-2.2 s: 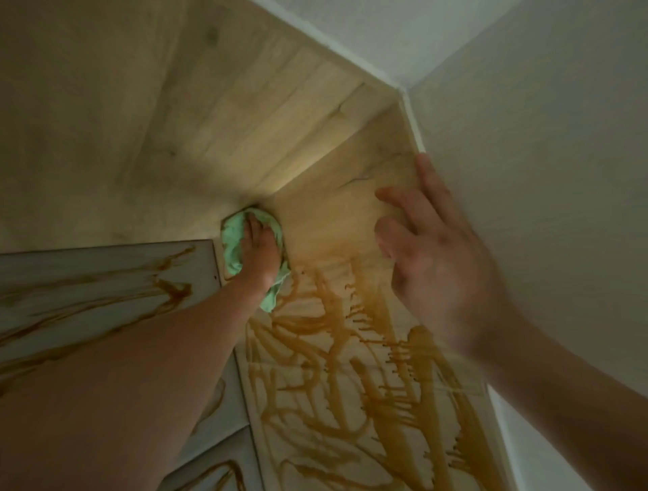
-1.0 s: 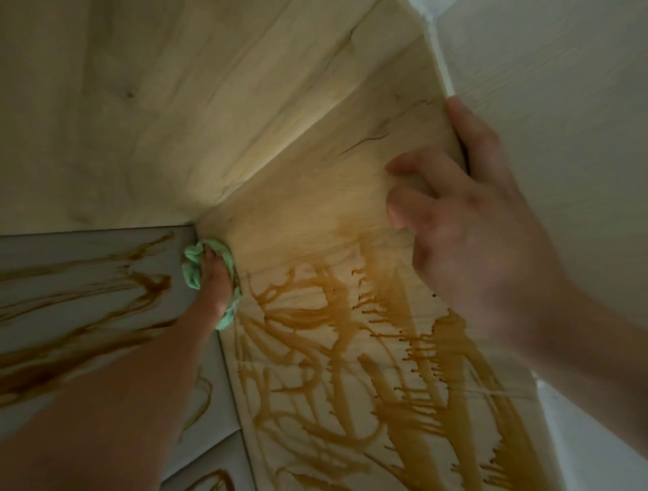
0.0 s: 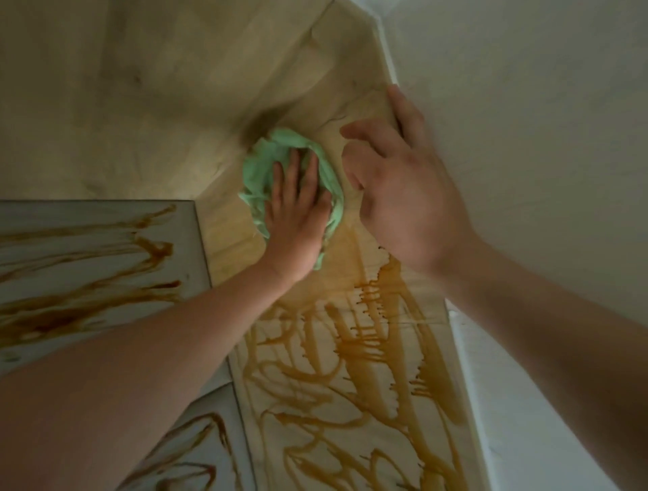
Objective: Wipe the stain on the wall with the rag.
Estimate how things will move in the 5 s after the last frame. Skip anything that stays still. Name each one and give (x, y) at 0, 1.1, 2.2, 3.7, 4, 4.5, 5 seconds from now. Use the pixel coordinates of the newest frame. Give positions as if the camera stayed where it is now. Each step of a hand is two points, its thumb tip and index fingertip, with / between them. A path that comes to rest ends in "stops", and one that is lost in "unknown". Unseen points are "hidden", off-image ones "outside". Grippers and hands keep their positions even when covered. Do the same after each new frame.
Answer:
green rag: (290, 188) (364, 284) (227, 291) (373, 397) (398, 435) (329, 421) (246, 378)
left hand: (320, 193)/(313, 164) (409, 297)/(386, 240) (221, 272)/(230, 269) (439, 420)/(392, 360) (443, 465)/(396, 389) (360, 419)/(355, 372) (250, 360)/(251, 355)
right hand: (376, 159)/(360, 170) (473, 298)/(433, 275) (396, 277)/(377, 275) (553, 379)/(471, 317) outside (455, 460)/(425, 423) (429, 424)/(410, 397)

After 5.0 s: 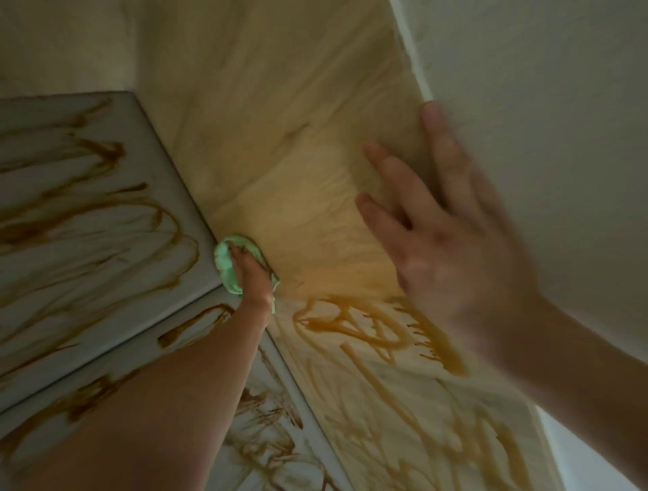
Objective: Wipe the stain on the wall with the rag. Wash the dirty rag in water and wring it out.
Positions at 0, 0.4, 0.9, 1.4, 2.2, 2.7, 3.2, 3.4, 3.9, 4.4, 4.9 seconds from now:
green rag: (243, 265) (258, 287) (348, 319) (506, 400) (443, 368) (375, 426) hidden hidden hidden hidden hidden
left hand: (238, 243)/(246, 247) (244, 259)/(275, 266) (338, 274)/(378, 274) (517, 368)/(517, 368) (439, 296)/(473, 310) (376, 344)/(418, 384) unknown
right hand: (403, 205)/(385, 198) (402, 203)/(384, 199) (484, 266)/(393, 215) (569, 479)/(546, 455) (451, 486)/outside outside unknown

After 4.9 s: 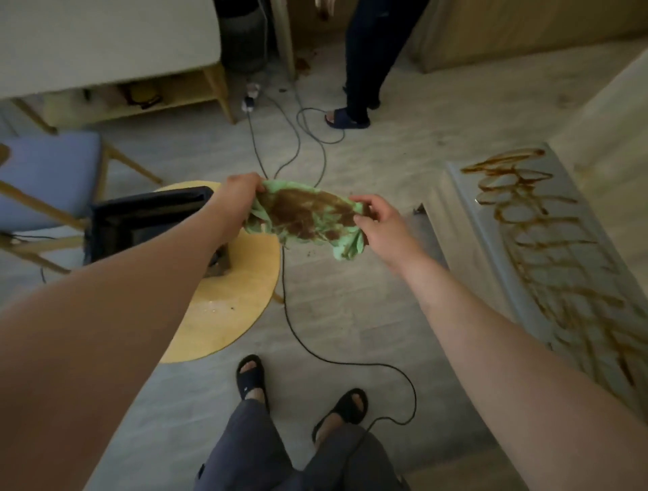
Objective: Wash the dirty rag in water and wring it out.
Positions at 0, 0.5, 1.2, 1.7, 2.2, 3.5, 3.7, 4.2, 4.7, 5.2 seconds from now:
green rag: (306, 216) (123, 215) (149, 243) (153, 238) (147, 240) (145, 236) (139, 231) (154, 237) (139, 241) (145, 231)
left hand: (259, 185)/(269, 192) (77, 201)/(86, 206) (125, 230)/(136, 233) (141, 229)/(156, 239) (136, 219)/(156, 231) (146, 227)/(156, 232) (144, 237)/(140, 233) (136, 227)/(151, 236) (136, 232)/(155, 232) (142, 230)/(145, 226)
right hand: (355, 220)/(347, 204) (169, 203)/(166, 189) (162, 237)/(172, 227) (150, 238)/(152, 241) (146, 225)/(159, 231) (143, 233)/(145, 244) (115, 228)/(124, 242) (163, 227)/(183, 232) (128, 219)/(141, 234) (152, 229)/(161, 231)

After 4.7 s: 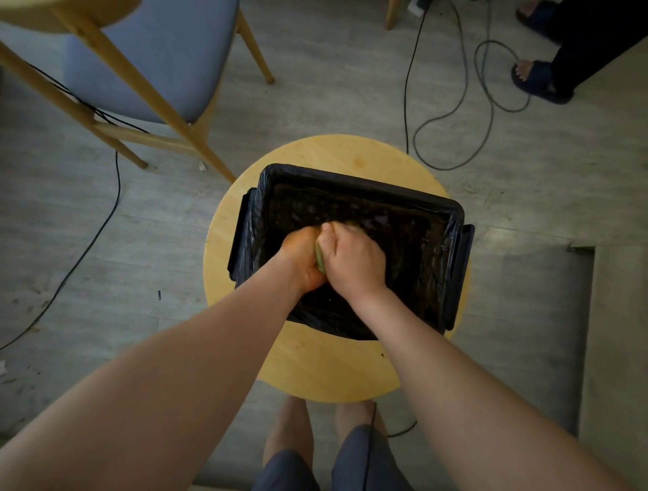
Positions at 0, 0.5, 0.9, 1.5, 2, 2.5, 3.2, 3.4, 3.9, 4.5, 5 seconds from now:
green rag: (322, 251) (331, 234) (347, 241) (330, 227) (343, 241) (313, 250) (330, 245) (324, 236) (337, 248) (348, 247) (332, 236)
left hand: (317, 232)/(339, 237) (329, 233)/(327, 221) (311, 245)/(307, 210) (332, 226)/(334, 238) (324, 219)/(308, 207) (330, 239)/(337, 244) (335, 216)/(345, 239) (326, 232)/(333, 244) (310, 192)/(306, 215) (326, 224)/(298, 211) (336, 221)/(352, 243)
right hand: (328, 222)/(327, 242) (347, 240)/(352, 243) (403, 231)/(406, 213) (324, 228)/(322, 255) (377, 223)/(390, 224) (320, 232)/(319, 256) (336, 228)/(326, 237) (319, 232)/(318, 265) (356, 256)/(365, 255) (396, 247)/(400, 222) (331, 224)/(326, 242)

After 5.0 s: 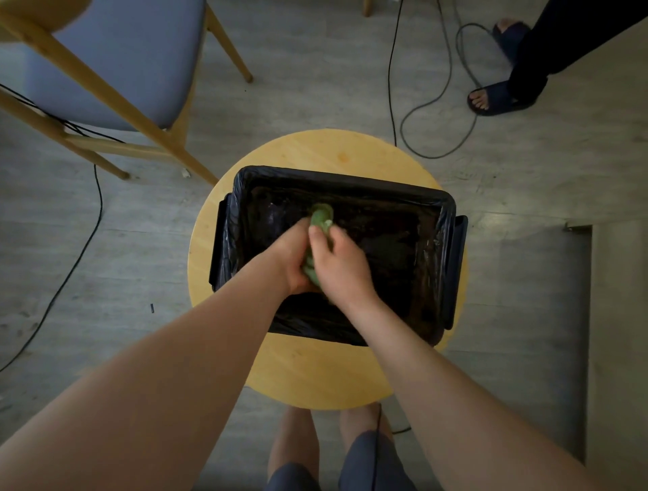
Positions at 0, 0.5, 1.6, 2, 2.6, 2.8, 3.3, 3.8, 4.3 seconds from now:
green rag: (318, 239) (328, 240) (334, 243) (338, 237) (344, 251) (345, 256) (332, 257) (329, 256) (345, 247)
left hand: (322, 222)/(340, 244) (320, 243)/(337, 239) (335, 263)/(333, 232) (327, 252)/(350, 234) (330, 271)/(341, 205) (327, 283)/(359, 208) (320, 263)/(311, 264) (322, 291)/(313, 281) (325, 268)/(357, 212)
right hand: (315, 226)/(312, 246) (350, 215)/(352, 224) (352, 222)/(333, 228) (362, 216)/(338, 216) (345, 252)/(327, 261) (332, 280)/(325, 274) (330, 273)/(336, 246) (336, 257)/(338, 244) (339, 281)/(341, 272)

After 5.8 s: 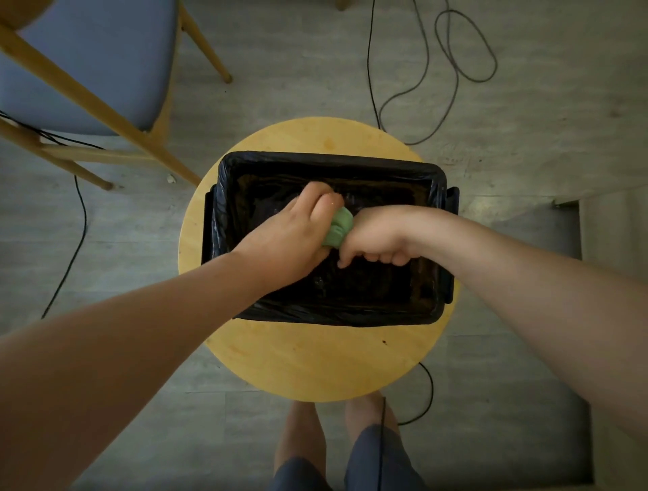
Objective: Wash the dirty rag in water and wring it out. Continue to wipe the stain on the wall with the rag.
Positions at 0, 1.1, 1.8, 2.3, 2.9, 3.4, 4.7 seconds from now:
green rag: (339, 227) (329, 225) (333, 236) (337, 242) (529, 246) outside outside
left hand: (323, 247)/(334, 198) (319, 254)/(309, 248) (320, 255)/(335, 209) (317, 271)/(303, 267) (502, 278)/(498, 236) outside outside
right hand: (342, 264)/(354, 256) (348, 219)/(349, 221) (326, 276)/(346, 264) (349, 235)/(349, 242) (540, 277)/(553, 249) outside outside

